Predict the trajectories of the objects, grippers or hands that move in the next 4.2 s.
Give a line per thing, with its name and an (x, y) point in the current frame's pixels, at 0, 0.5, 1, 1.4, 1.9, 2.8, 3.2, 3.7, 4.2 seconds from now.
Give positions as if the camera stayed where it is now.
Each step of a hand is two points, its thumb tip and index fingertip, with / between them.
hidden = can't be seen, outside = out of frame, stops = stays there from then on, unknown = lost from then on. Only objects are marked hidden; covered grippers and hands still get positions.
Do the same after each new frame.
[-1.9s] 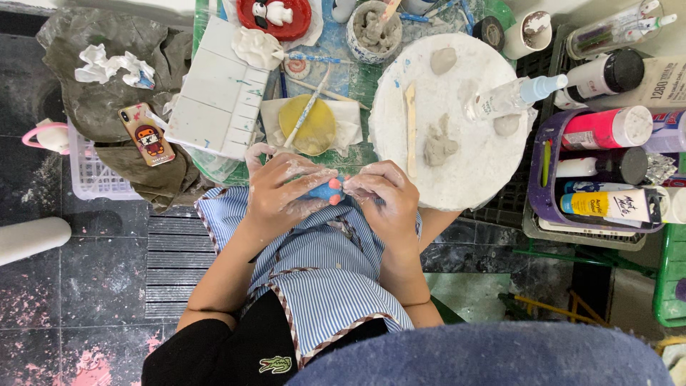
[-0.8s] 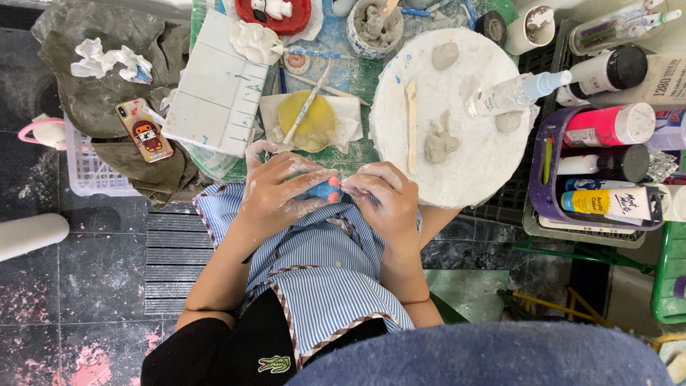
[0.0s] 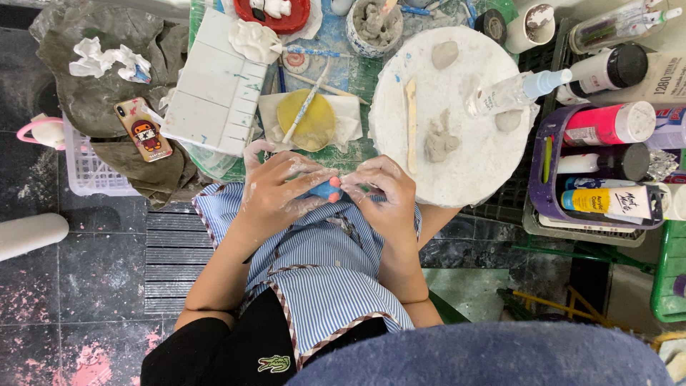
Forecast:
right hand: (343, 186)/(351, 176) (357, 173)/(358, 174) (346, 179)/(349, 173) (346, 180)/(350, 170) (360, 178)/(361, 166) (342, 192)/(354, 181) stops

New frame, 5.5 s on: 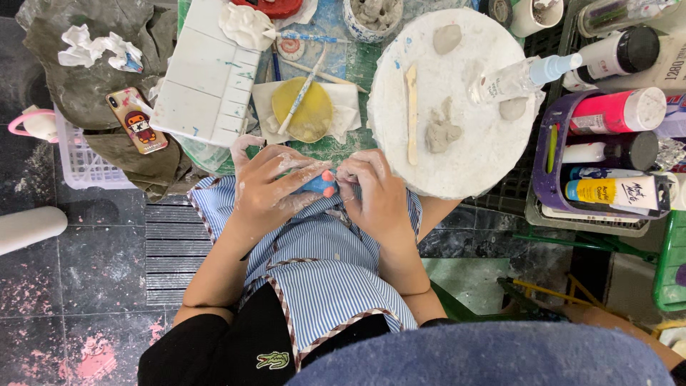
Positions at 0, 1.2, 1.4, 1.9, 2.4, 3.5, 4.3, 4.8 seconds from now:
thin pink-handled needle tool: hidden (347, 190) (346, 191) (347, 193) (357, 183) (354, 188) (361, 188) (359, 199)
left hand: (322, 200)/(324, 164) (321, 203)/(310, 157) (324, 208)/(312, 170) (324, 212)/(315, 173) (324, 207)/(316, 173) stops
right hand: (341, 178)/(345, 168) (352, 197)/(358, 185) (354, 198)/(359, 188) (352, 195)/(360, 189) (359, 193)/(366, 177) (349, 195)/(352, 181) (349, 192)/(363, 178) (349, 197)/(363, 191)

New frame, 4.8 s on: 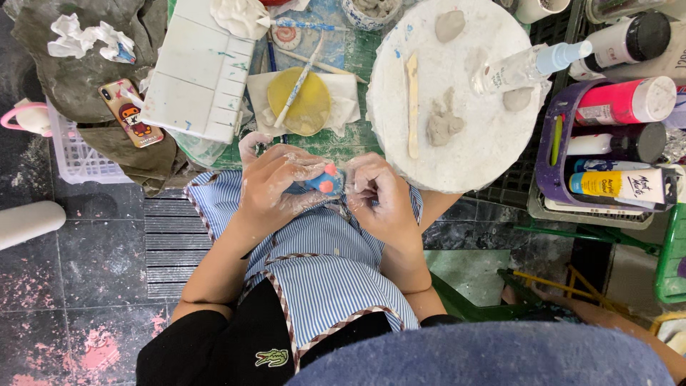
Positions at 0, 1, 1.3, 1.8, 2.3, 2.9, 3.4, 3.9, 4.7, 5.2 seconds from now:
thin pink-handled needle tool: (358, 193) (347, 197) (344, 197) (343, 198) hidden hidden hidden hidden (358, 182) hidden
left hand: (329, 197)/(317, 170) (321, 192)/(322, 167) (316, 186)/(329, 167) (315, 187)/(330, 167) (316, 186)/(328, 166) (314, 185)/(325, 164) (316, 183)/(329, 162) (317, 181)/(331, 160) (336, 196)/(320, 160) (340, 195)/(322, 159)

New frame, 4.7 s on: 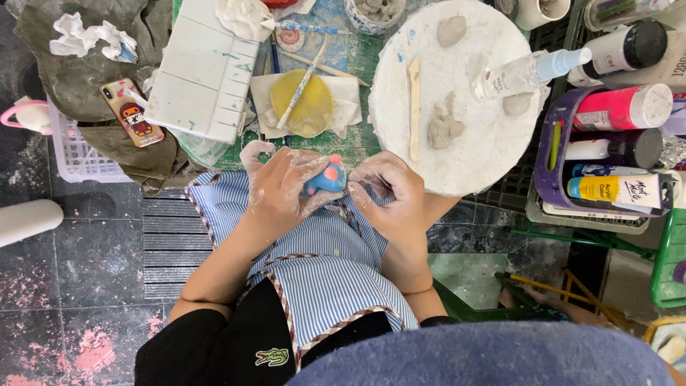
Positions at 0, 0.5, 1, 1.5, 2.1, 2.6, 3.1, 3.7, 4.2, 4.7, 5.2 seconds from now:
thin pink-handled needle tool: (360, 183) hidden hidden hidden hidden hidden (356, 196) (354, 195) (360, 197) (361, 203) (362, 210)
left hand: (338, 197)/(322, 160) (341, 196)/(324, 159) (339, 202)/(321, 166) (337, 209)/(327, 170) (331, 207)/(321, 169) (329, 201)/(324, 167) (330, 194)/(324, 164) (329, 196)/(327, 167) (333, 199)/(323, 164) (330, 193)/(325, 164) (326, 191)/(330, 191)
right hand: (350, 189)/(357, 176) (346, 186)/(352, 180) (346, 192)/(354, 185) (351, 191)/(359, 177) (348, 187)/(358, 175) (343, 192)/(354, 173) (342, 193)/(349, 183) (339, 194)/(348, 181) (345, 197)/(351, 176) (334, 199)/(341, 175) (335, 207)/(348, 187)

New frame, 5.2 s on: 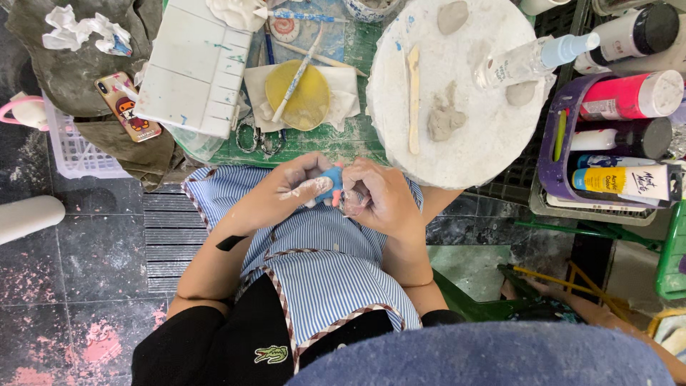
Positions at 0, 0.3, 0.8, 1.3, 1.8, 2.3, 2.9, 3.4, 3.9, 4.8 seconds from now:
blue clay figurine with pink limbs: (329, 183) (330, 188) (329, 195) (325, 202) (322, 191) (316, 190) (311, 178) (314, 172) (318, 172) (319, 166)
thin pink-handled needle tool: (360, 204) (363, 213) (362, 221) (363, 228) (359, 229) hidden hidden hidden (369, 149) hidden
left hand: (324, 185)/(328, 185) (320, 191)/(333, 194) (322, 185)/(332, 203) (321, 173)/(328, 208) (316, 165)/(327, 199) (304, 174)/(326, 192) (290, 185)/(325, 174) (306, 190)/(320, 158) (314, 189)/(325, 156) (317, 187)/(320, 151)
right hand: (334, 201)/(346, 180) (345, 191)/(352, 179) (337, 197)/(348, 188) (332, 212)/(349, 197) (334, 209)/(356, 199) (376, 166)/(390, 162) (360, 136)/(377, 130) (338, 102)/(357, 78) (335, 182)/(346, 130) (377, 162)/(373, 140)

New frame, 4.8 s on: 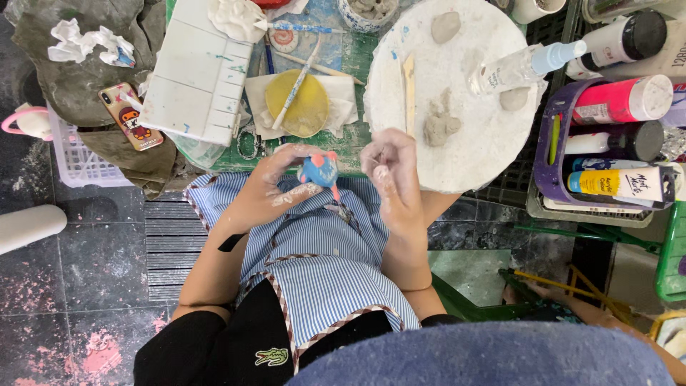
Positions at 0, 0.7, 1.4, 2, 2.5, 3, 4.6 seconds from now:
blue clay figurine with pink limbs: (319, 170) (320, 173) (302, 163) (275, 108) (332, 135) (448, 145) (464, 151)
thin pink-handled needle tool: hidden (365, 171) (377, 159) hidden hidden hidden hidden
left hand: (318, 191)/(321, 156) (321, 185)/(322, 157) (307, 179)/(301, 147) (280, 127)/(266, 92) (328, 148)/(323, 124) (439, 152)/(446, 134) outside
right hand: (377, 166)/(372, 145) (347, 167)/(351, 161) (359, 148)/(363, 143) (342, 140)/(340, 118) (372, 166)/(364, 147) (427, 180)/(472, 140) (457, 163)/(484, 150)

